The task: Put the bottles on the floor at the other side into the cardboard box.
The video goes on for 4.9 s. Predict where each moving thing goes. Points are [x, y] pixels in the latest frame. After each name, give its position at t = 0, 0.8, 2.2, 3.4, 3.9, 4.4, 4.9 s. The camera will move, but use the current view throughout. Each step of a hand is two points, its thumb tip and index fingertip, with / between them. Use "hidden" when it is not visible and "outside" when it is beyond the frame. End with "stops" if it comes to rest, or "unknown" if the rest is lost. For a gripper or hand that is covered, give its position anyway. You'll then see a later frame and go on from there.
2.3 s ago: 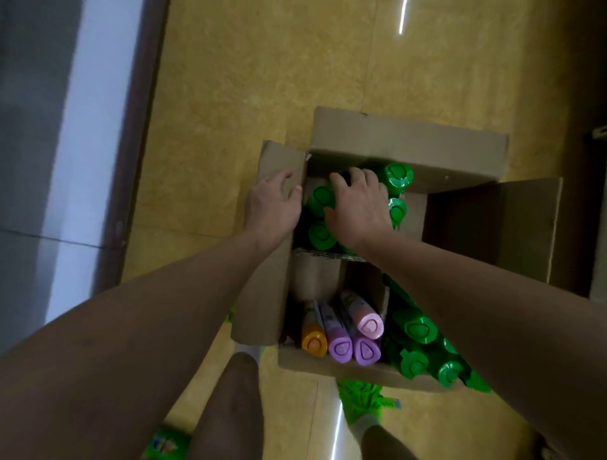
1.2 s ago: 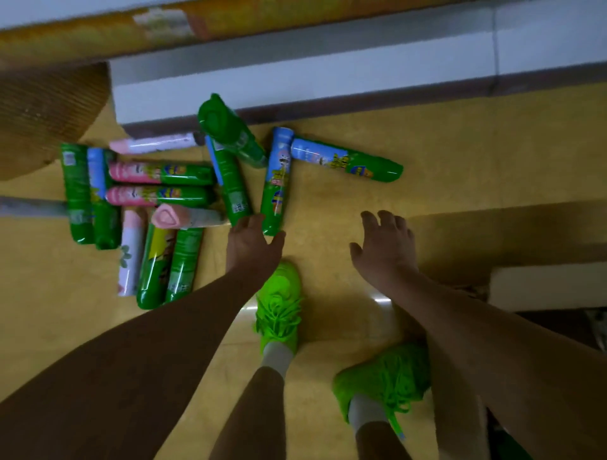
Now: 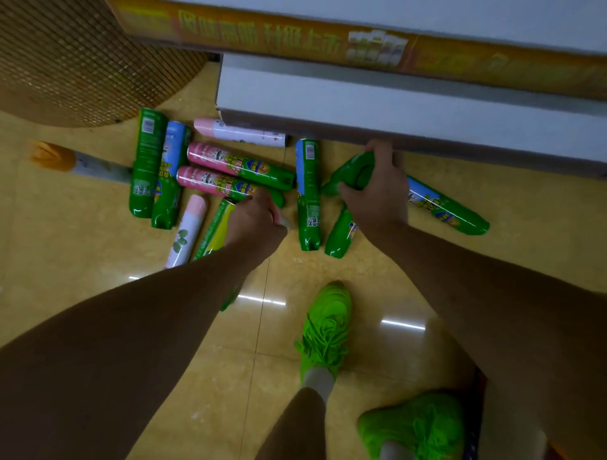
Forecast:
white air freshener can with pink cap: [277, 217] outside outside outside stops
green insecticide spray can: [351, 175] outside outside outside stops
left hand: [276, 222]/[271, 208] outside outside outside [516, 376]/[505, 333] [315, 294]/[300, 263] [276, 280]/[257, 261]
right hand: [342, 188]/[363, 151] outside outside outside [589, 416]/outside [389, 303]/[408, 269] [306, 239]/[324, 217]

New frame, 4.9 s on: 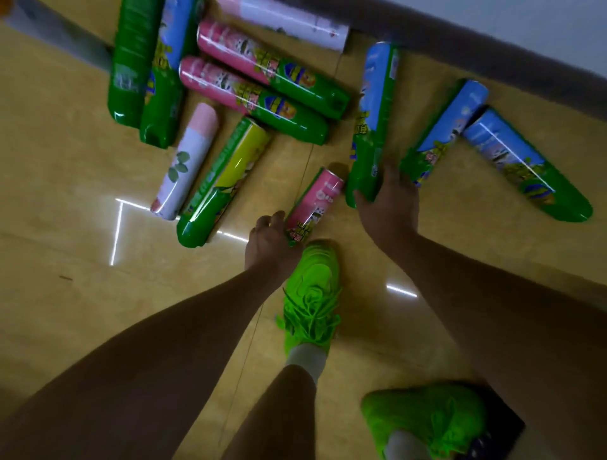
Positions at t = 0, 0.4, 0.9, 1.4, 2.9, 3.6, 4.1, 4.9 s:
pink and green spray can: [303, 220] [307, 220] [303, 233] [570, 286] outside outside outside outside
blue and green spray can: [373, 123] [377, 113] [402, 163] outside outside outside stops
left hand: [305, 239]/[282, 211] [313, 240]/[296, 215] [329, 231]/[302, 217] outside/[589, 262] outside outside outside outside
right hand: [357, 192]/[385, 165] [347, 170]/[392, 142] [389, 176]/[410, 179] outside outside outside outside outside

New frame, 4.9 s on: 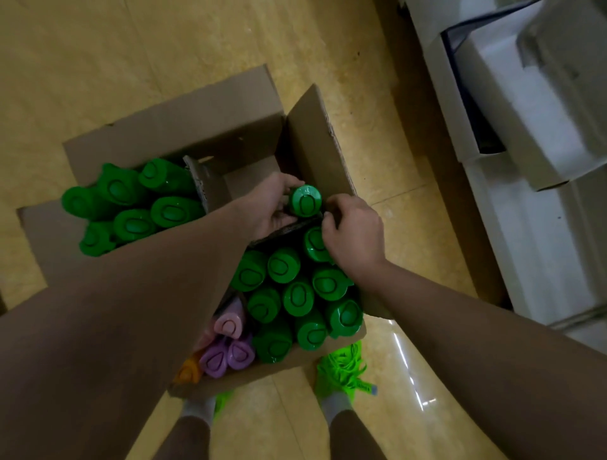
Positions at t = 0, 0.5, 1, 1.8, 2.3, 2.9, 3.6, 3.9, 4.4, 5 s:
pink and green spray can: [304, 201] [300, 195] [292, 197] stops
blue and green spray can: outside outside outside outside outside outside outside outside [64, 244] hidden
blue and green spray can: [111, 448] [111, 448] [111, 448] [111, 448] [111, 448] [137, 457] outside outside [194, 167] [238, 214]
left hand: [302, 186]/[302, 194] [294, 175]/[288, 181] [232, 234]/[223, 220] outside outside outside outside outside [135, 217]/[117, 215] [236, 238]/[220, 227]
right hand: [330, 211]/[328, 203] [311, 221]/[309, 210] [263, 268]/[258, 243] outside outside [156, 436]/[136, 430] outside/[52, 457] outside/[52, 374] [238, 207]/[274, 188] [260, 211]/[248, 184]

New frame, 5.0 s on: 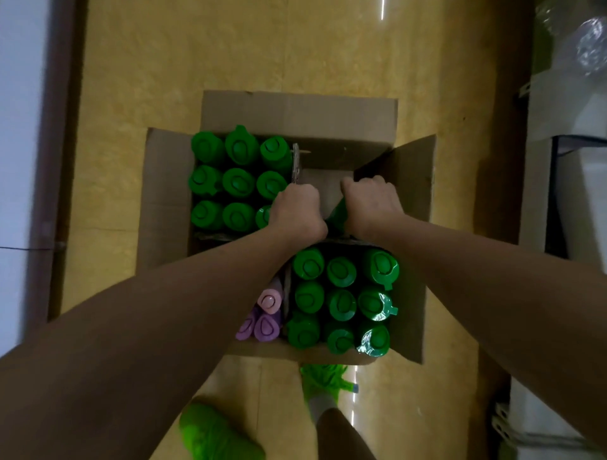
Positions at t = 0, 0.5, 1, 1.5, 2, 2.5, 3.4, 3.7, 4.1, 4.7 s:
blue and green spray can: hidden hidden [297, 221] [313, 221] stops
left hand: [322, 231]/[312, 217] [331, 240]/[321, 222] [270, 237]/[271, 207] [67, 438]/[37, 409] outside outside outside outside outside outside
right hand: [349, 218]/[349, 192] [329, 236]/[338, 213] [290, 244]/[290, 207] [99, 416]/[79, 379] outside outside outside outside outside outside

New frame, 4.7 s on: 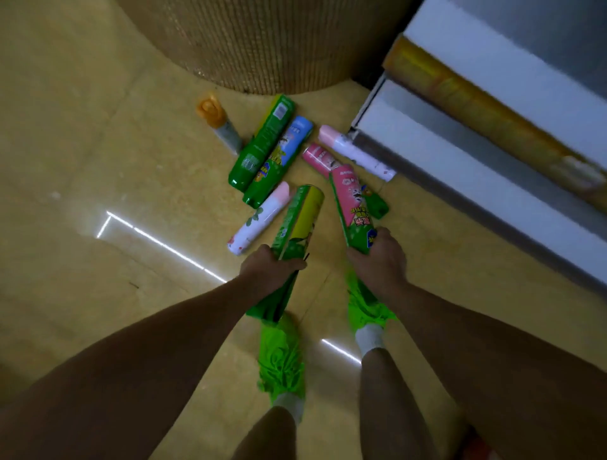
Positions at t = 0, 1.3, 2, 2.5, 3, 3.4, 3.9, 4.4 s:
yellow and green spray can: [287, 253] outside outside outside outside outside outside outside
pink and green spray can: [358, 228] outside outside outside outside outside outside outside
left hand: [305, 261]/[276, 258] outside outside outside outside outside outside unknown
right hand: [347, 248]/[372, 238] outside outside outside outside outside outside unknown

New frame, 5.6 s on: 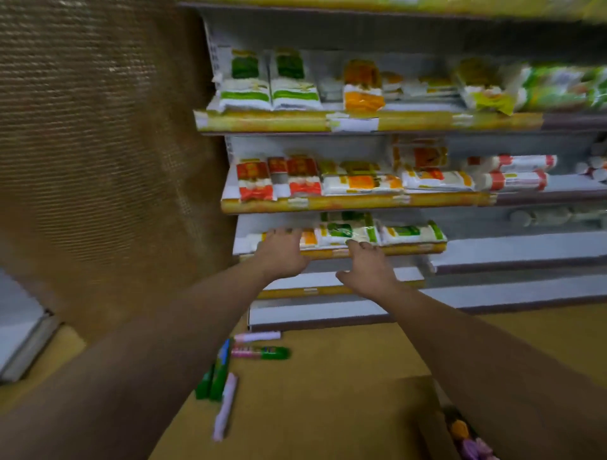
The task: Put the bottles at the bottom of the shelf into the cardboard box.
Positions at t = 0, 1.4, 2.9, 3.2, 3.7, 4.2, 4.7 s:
blue and green spray can: [221, 369] [221, 369] [226, 361] [225, 367] [213, 359] [177, 290] [261, 240]
white floral air freshener can with pink cap: [225, 406] [225, 406] [240, 398] [246, 391] [236, 354] [220, 290] [305, 234]
left hand: [310, 258]/[299, 230] [172, 342]/[163, 342] [229, 380]/[216, 375] [234, 378]/[219, 381] [219, 357]/[211, 365] [178, 291]/[173, 294] [258, 245]/[254, 241]
right hand: [337, 271]/[348, 240] [197, 325]/[210, 315] [232, 399]/[243, 396] [237, 394]/[248, 388] [226, 361]/[238, 350] [207, 298]/[221, 288] [289, 239]/[307, 233]

